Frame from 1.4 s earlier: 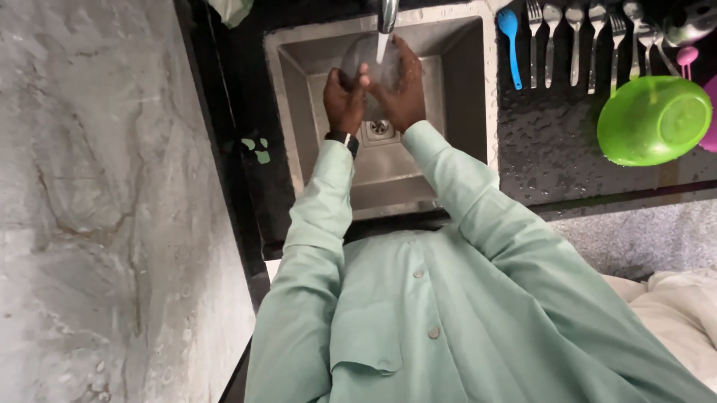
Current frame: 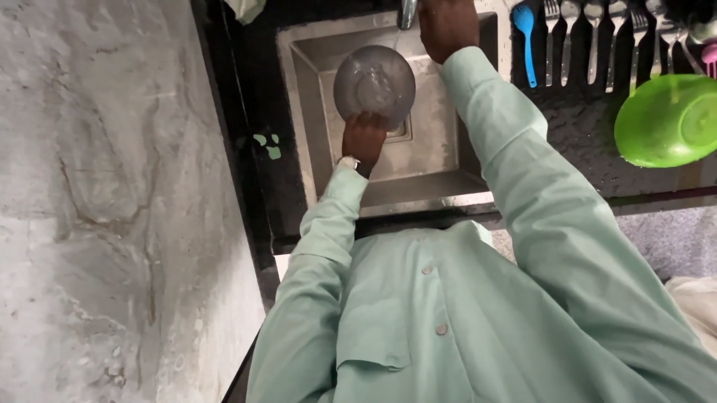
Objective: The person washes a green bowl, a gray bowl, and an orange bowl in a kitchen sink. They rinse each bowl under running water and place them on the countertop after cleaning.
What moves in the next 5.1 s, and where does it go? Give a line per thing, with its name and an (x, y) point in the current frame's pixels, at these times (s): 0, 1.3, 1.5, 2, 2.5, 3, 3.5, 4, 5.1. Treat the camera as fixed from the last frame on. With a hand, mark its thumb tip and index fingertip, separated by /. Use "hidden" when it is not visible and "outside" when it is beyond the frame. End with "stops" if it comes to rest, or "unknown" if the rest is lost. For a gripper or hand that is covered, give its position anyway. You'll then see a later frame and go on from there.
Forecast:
gray plastic bowl: (374, 87) (386, 118) (390, 118) (358, 111) (347, 131) (385, 149) (396, 134) (546, 126) (457, 101)
left hand: (383, 127)/(382, 118) (369, 164)/(377, 164) (382, 181)/(382, 179) (329, 146)/(345, 131) (344, 135)/(354, 128) (390, 182)/(392, 182) (411, 194)/(413, 180) (541, 177)/(546, 175) (581, 168)/(573, 128)
right hand: (423, 11)/(422, 4) (415, 129)/(406, 110) (445, 114)/(399, 112) (390, 121)/(376, 119) (378, 147)/(366, 133) (391, 125)/(376, 121) (442, 119)/(403, 125) (654, 138)/(617, 167) (637, 162)/(652, 142)

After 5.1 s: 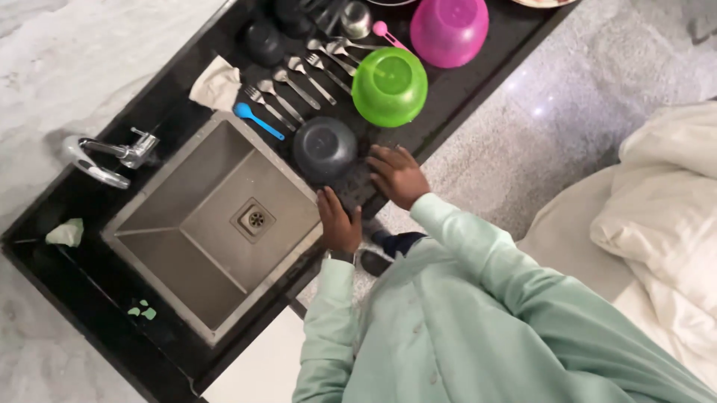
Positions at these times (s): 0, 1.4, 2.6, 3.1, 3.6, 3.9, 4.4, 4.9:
orange plastic bowl: hidden outside (429, 142) (389, 272) (266, 369) (207, 388) (116, 347) (105, 367)
left hand: (359, 205)/(327, 186) (442, 36)/(432, 41) (434, 188)/(409, 185) (415, 285)/(382, 294) (302, 369)/(298, 365) (245, 381)/(244, 368) (153, 372)/(159, 366) (107, 380)/(119, 370)
right hand: (376, 181)/(370, 162) (485, 31)/(480, 14) (458, 108)/(440, 112) (393, 230)/(379, 248) (257, 331)/(249, 331) (189, 355)/(181, 354) (100, 396)/(97, 389) (95, 390)/(88, 387)

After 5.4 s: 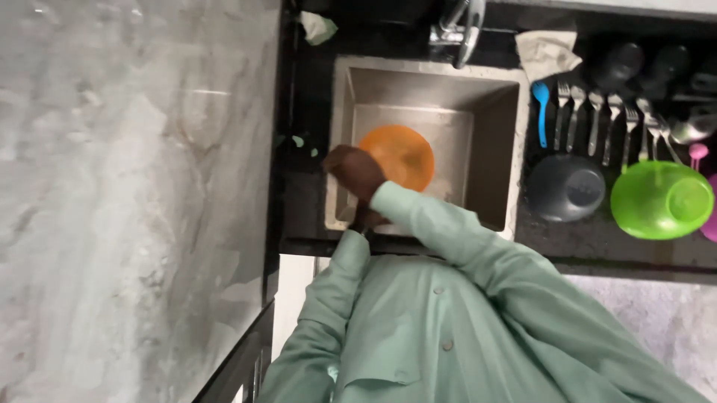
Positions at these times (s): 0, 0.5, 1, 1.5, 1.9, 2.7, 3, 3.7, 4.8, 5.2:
orange plastic bowl: (395, 159) (419, 127) (419, 112) (415, 107) (416, 113) (405, 131) (409, 129) (403, 143) (416, 138) (407, 137)
left hand: (377, 177)/(373, 175) (399, 154)/(399, 142) (402, 145)/(407, 131) (396, 141)/(399, 132) (400, 141)/(400, 129) (376, 155)/(367, 124) (383, 156)/(370, 125) (376, 155)/(366, 128) (416, 194)/(406, 171) (406, 183)/(404, 180)
right hand: (334, 173)/(329, 166) (464, 64)/(468, 54) (450, 48)/(455, 39) (456, 27)/(456, 28) (457, 46)/(463, 32) (428, 179)/(406, 156) (405, 193)/(389, 163) (411, 189)/(398, 169) (426, 184)/(418, 180) (442, 157)/(438, 147)

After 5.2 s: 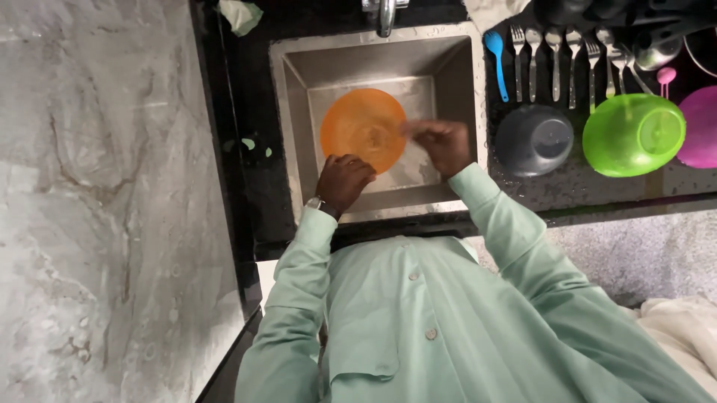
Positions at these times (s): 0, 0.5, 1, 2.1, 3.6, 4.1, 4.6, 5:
orange plastic bowl: (364, 131) (380, 122) (393, 149) (377, 133) (405, 156) (377, 145) (386, 136) (382, 154)
left hand: (373, 178)/(370, 174) (347, 136)/(372, 138) (382, 149)/(394, 161) (326, 138)/(364, 127) (415, 210)/(413, 209) (387, 196)/(384, 195) (380, 181)/(382, 173) (357, 178)/(328, 138)
right hand: (404, 146)/(399, 136) (368, 171)/(365, 145) (393, 98)/(385, 92) (358, 171)/(351, 134) (458, 126)/(394, 123) (435, 132)/(398, 126) (417, 154)/(406, 136) (403, 162)/(395, 156)

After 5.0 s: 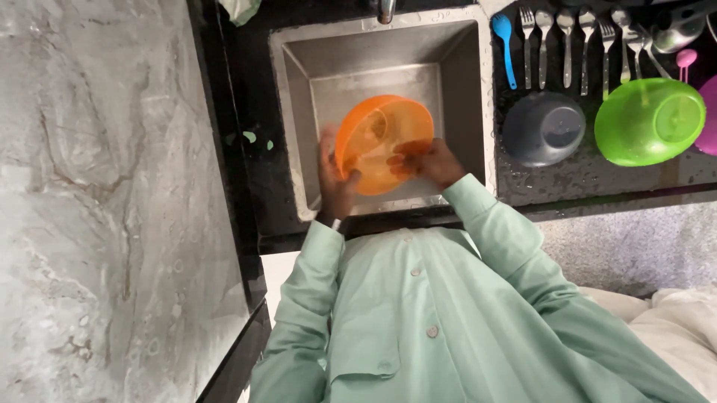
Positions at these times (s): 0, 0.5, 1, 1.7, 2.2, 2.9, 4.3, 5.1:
orange plastic bowl: (384, 144) (364, 136) (369, 135) (335, 125) (336, 121) (390, 138) (377, 145) (375, 141)
left hand: (358, 169)/(329, 129) (345, 160)/(323, 125) (337, 139)/(330, 118) (301, 144)/(301, 132) (303, 137)/(300, 128) (359, 158)/(348, 125) (338, 153)/(332, 123) (352, 142)/(338, 122)
right hand: (406, 152)/(398, 146) (406, 135)/(400, 129) (386, 184)/(374, 165) (391, 173)/(391, 156) (379, 142)/(381, 135) (404, 137)/(401, 136) (406, 168)/(391, 145) (363, 192)/(353, 184)

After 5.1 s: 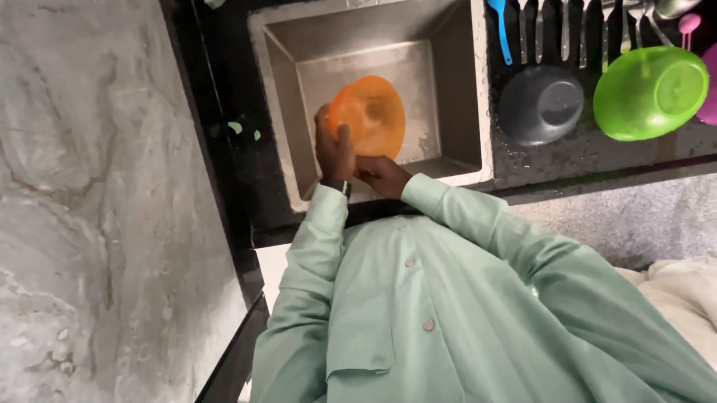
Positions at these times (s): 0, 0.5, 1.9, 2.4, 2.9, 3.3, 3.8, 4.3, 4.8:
orange plastic bowl: (366, 123) (368, 110) (349, 115) (369, 78) (369, 69) (369, 70) (376, 69) (369, 67) (373, 74)
left hand: (343, 126)/(327, 105) (368, 136)/(330, 108) (337, 142)/(333, 133) (340, 109)/(334, 92) (354, 112)/(328, 86) (355, 110)/(331, 82) (353, 113)/(330, 78) (352, 109)/(324, 78) (356, 118)/(326, 78)
right hand: (357, 177)/(346, 170) (367, 166)/(355, 154) (348, 60)/(344, 55) unknown

